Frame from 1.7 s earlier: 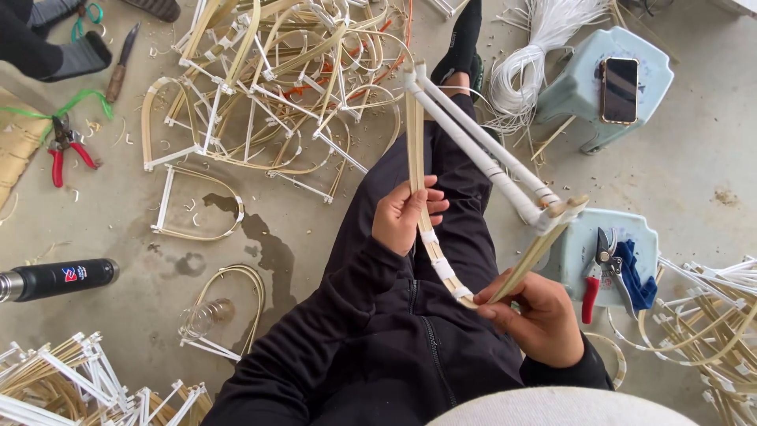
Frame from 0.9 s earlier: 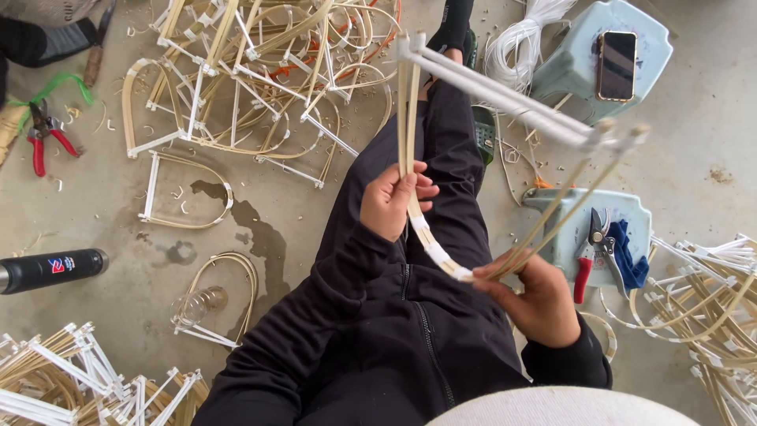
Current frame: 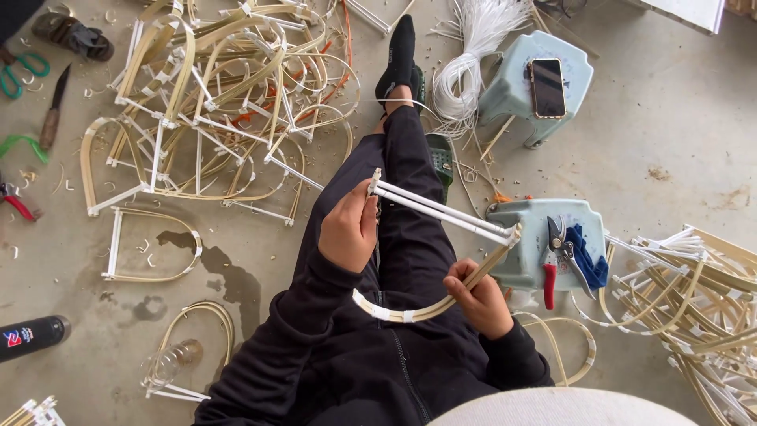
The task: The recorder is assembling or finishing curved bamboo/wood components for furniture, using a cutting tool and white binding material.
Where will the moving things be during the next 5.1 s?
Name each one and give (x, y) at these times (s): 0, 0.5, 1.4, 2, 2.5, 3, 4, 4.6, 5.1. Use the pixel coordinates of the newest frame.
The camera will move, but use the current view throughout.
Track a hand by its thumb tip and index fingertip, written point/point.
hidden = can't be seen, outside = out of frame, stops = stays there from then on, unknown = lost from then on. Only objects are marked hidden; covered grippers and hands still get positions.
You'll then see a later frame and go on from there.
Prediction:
U-shaped bamboo frame with white crossbars: (432, 254) (420, 264) (329, 301) (325, 304) (335, 280) (351, 325) (355, 403) (350, 356) (349, 342)
red-handled pruning shears: (557, 257) (557, 257) (557, 257) (557, 257) (557, 257) (565, 251) (447, 327) (448, 290) (440, 238)
left hand: (375, 197)/(372, 178) (367, 196)/(379, 184) (403, 316)/(398, 315) (400, 317)/(394, 314) (393, 300)/(404, 268) (370, 233)/(387, 225) (392, 291)/(406, 278) (357, 256)/(371, 234) (351, 303)/(373, 268)
right hand: (447, 279)/(450, 282) (424, 341)/(444, 328) (430, 317)/(431, 335) (418, 317)/(424, 334) (462, 265)/(465, 254) (556, 280)/(585, 274) (460, 385)/(446, 306) (441, 334)/(437, 310) (418, 277)/(416, 248)

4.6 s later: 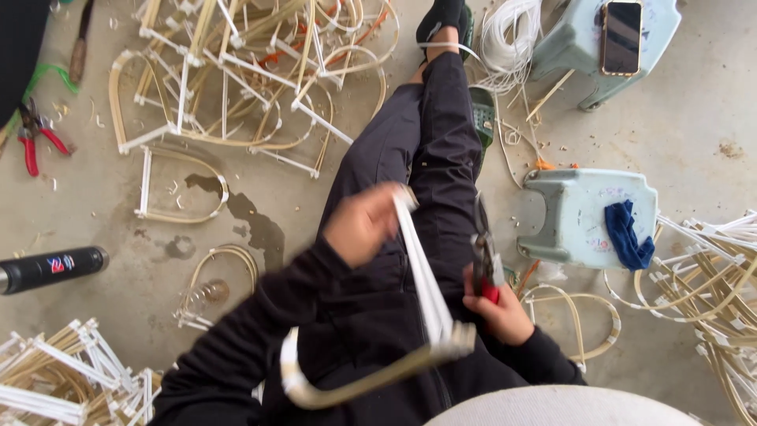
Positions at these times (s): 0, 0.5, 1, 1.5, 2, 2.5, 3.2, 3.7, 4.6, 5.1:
U-shaped bamboo frame with white crossbars: (378, 314) (377, 299) (377, 334) (374, 345) (358, 338) (367, 353) (373, 364) (372, 363) (317, 89) (307, 12)
red-handled pruning shears: (484, 260) (486, 205) (495, 279) (503, 265) (474, 282) (478, 298) (474, 298) (471, 296) (578, 305) (515, 309)
left hand: (393, 216)/(410, 195) (386, 263)/(411, 229) (427, 237)/(442, 223) (422, 246)/(436, 235) (417, 241)/(434, 235) (418, 255)/(435, 247) (422, 260)/(437, 255) (425, 263)/(438, 261) (248, 88)/(267, 103) (366, 176)/(364, 163)
right hand: (468, 302)/(466, 279) (454, 243)/(455, 214) (486, 307)/(489, 277) (484, 307)/(487, 295) (476, 333)/(472, 268) (481, 343)/(469, 301) (479, 353)/(473, 277) (474, 343)/(472, 276) (550, 315)/(554, 303) (501, 330)/(522, 321)

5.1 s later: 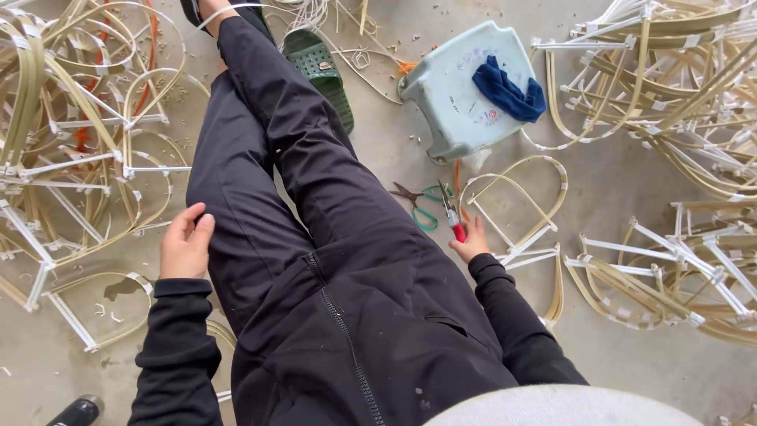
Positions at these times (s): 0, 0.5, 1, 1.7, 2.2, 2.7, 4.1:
red-handled pruning shears: (452, 215) (517, 262) (416, 202) (329, 208) (402, 164) (445, 102) (445, 102)
U-shaped bamboo frame with white crossbars: (532, 282) (467, 210) (288, 154) (264, 155) (250, 159) (311, 180) (337, 168)
blue cloth: (509, 91) (509, 91) (509, 91) (509, 91) (509, 91) (482, 77) (289, 190)
left hand: (204, 218)/(197, 205) (312, 225)/(323, 210) (201, 237)/(186, 204) (277, 246)/(273, 222) (260, 209)/(264, 195) (282, 203)/(293, 189) (292, 246)/(296, 214)
right hand: (452, 241)/(464, 221) (485, 271)/(500, 252) (370, 254)/(385, 200) (304, 265)/(299, 242) (394, 193)/(401, 160) (480, 88)/(500, 72) (271, 191)/(274, 155)

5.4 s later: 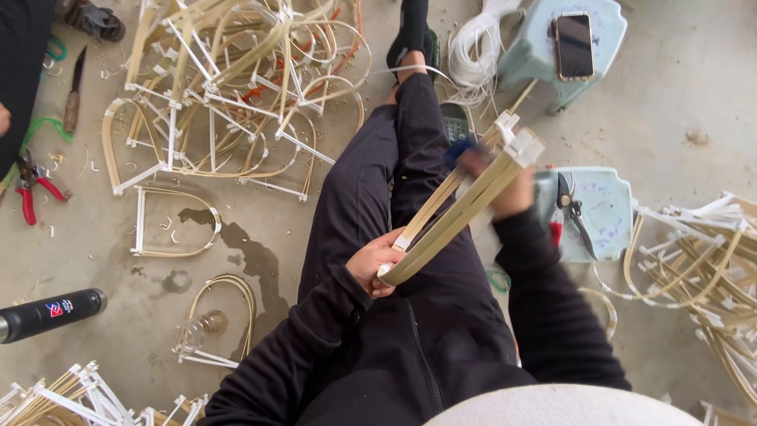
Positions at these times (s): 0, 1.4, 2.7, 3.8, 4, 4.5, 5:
U-shaped bamboo frame with white crossbars: (461, 201) (447, 268) (496, 266) (467, 212) (447, 218) (442, 232) (408, 248)
blue cloth: (464, 156) (424, 207) (468, 223) (441, 220) (499, 173) (454, 240) (616, 212)
left hand: (404, 257)/(416, 232) (408, 256)/(420, 239) (402, 257)/(414, 247) (403, 262)/(417, 259) (400, 269)/(413, 263) (379, 256)/(391, 241) (403, 234)/(404, 190)
right hand: (468, 162)/(494, 133) (421, 210)/(427, 197) (465, 209)/(462, 205) (444, 210)/(456, 195) (471, 186)/(476, 176) (454, 243)/(452, 226) (569, 224)/(604, 207)

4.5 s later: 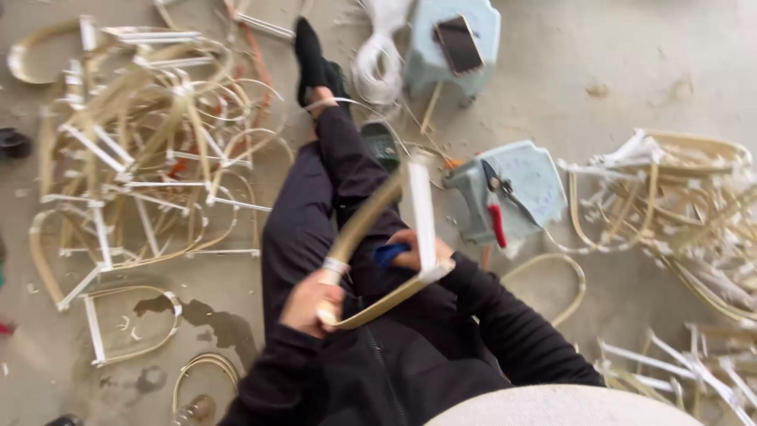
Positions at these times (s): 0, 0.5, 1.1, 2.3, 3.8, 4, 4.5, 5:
red-handled pruning shears: (497, 199) (497, 199) (499, 191) (403, 238) (344, 290) (344, 290) (391, 289) (413, 300)
U-shaped bamboo frame with white crossbars: (384, 248) (354, 275) (325, 278) (335, 338) (287, 342) (292, 340) (292, 305) (328, 389)
blue cloth: (390, 254) (534, 181) stops
left hand: (331, 292)/(340, 273) (346, 263)/(333, 222) (327, 202)/(338, 193) (315, 304)/(327, 261) (351, 332)/(344, 325) (354, 330)/(346, 324) (274, 249)/(263, 218) (334, 283)/(350, 266)
right hand: (399, 255)/(394, 240) (504, 202)/(528, 176) (511, 225)/(515, 217) (390, 288)/(386, 255) (376, 321)/(383, 334) (376, 318)/(374, 333) (419, 308)/(413, 260) (438, 348)/(410, 291)

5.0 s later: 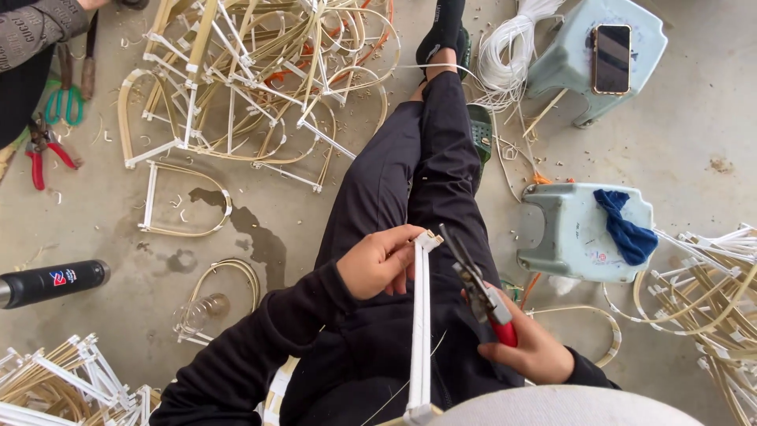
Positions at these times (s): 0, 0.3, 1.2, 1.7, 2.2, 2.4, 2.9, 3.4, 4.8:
red-handled pruning shears: (483, 296) (475, 300) (577, 261) (592, 234) stops
U-shaped bamboo frame with white crossbars: (373, 343) (378, 356) (235, 53) hidden hidden hidden hidden hidden hidden
U-shaped bamboo frame with white crossbars: (580, 337) (580, 337) (580, 337) (580, 337) (580, 334) (600, 346) (556, 288) (429, 224) (555, 270)
left hand: (414, 247)/(432, 238) (418, 262)/(435, 252) (244, 129)/(235, 130) (385, 227)/(377, 185) (387, 230)/(380, 192) (389, 229)/(382, 191) (492, 248)/(501, 209) (406, 194)/(413, 182) (451, 264)/(463, 263)
right hand: (484, 350)/(473, 285) (481, 353)/(471, 280) (554, 289)/(569, 275) (570, 265)/(613, 254) (526, 336)/(531, 331) (559, 342)/(563, 334) (606, 357)/(605, 324) (494, 329)/(496, 303) (497, 242)/(499, 224)

